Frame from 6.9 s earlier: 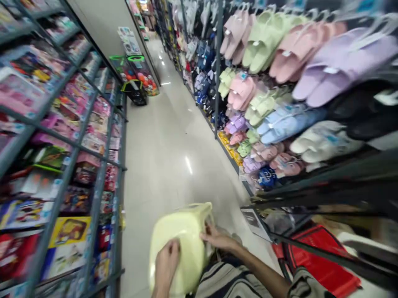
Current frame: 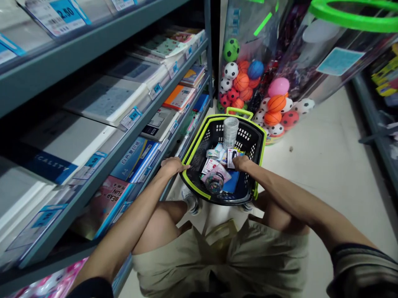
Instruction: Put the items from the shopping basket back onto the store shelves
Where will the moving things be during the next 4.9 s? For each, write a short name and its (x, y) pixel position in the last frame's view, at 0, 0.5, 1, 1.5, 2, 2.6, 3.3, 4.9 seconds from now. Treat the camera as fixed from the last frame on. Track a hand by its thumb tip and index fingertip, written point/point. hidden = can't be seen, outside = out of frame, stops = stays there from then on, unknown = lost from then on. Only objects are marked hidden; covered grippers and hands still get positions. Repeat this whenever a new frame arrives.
wrapped stack of BOPP tape rolls: (230, 132) (230, 132) (230, 132) (230, 132) (231, 133) (238, 117) (205, 132) (202, 130)
left hand: (190, 167)/(180, 167) (194, 157)/(187, 156) (195, 158)/(188, 157) (195, 158)/(188, 157) (195, 159)/(189, 157) (194, 140)/(194, 138) (170, 135)/(181, 131) (184, 140)/(193, 127)

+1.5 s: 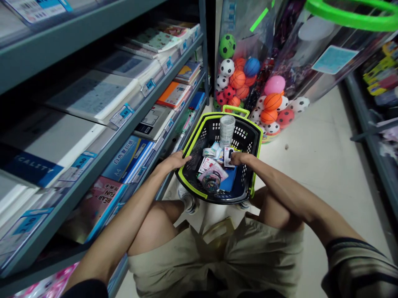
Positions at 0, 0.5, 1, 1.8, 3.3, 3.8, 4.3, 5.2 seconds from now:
wrapped stack of BOPP tape rolls: (227, 131) (227, 132) (234, 115) (201, 131) (197, 129) (186, 138) (196, 130) (207, 133)
left hand: (191, 158)/(184, 157) (190, 158)/(185, 156) (190, 139)/(189, 137) (164, 134)/(175, 130) (178, 139)/(188, 126) (180, 145)/(181, 127) (186, 138)/(187, 125) (203, 129)/(195, 124)
right hand: (228, 164)/(232, 161) (231, 139)/(229, 125) (251, 103)/(252, 105) unknown

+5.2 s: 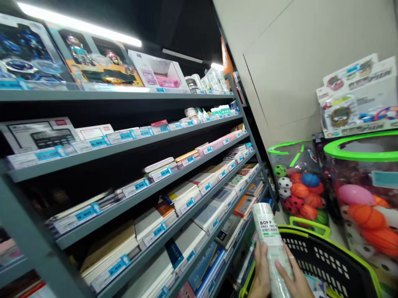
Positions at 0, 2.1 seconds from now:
wrapped stack of BOPP tape rolls: (272, 248) (238, 24)
left hand: (264, 243)/(261, 236) outside/(203, 38)
right hand: (276, 261)/(282, 245) outside/(252, 38)

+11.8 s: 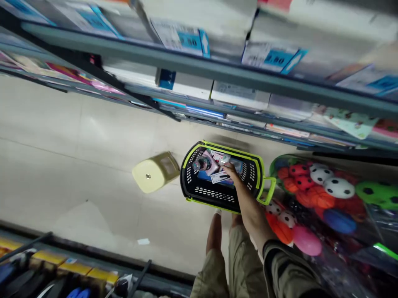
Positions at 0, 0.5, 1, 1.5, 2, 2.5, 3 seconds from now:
single clear packing tape roll: (225, 161) (219, 161) (245, 204) hidden hidden hidden hidden
right hand: (221, 164)/(223, 164) (211, 166)/(213, 165) (267, 219)/(259, 209) unknown

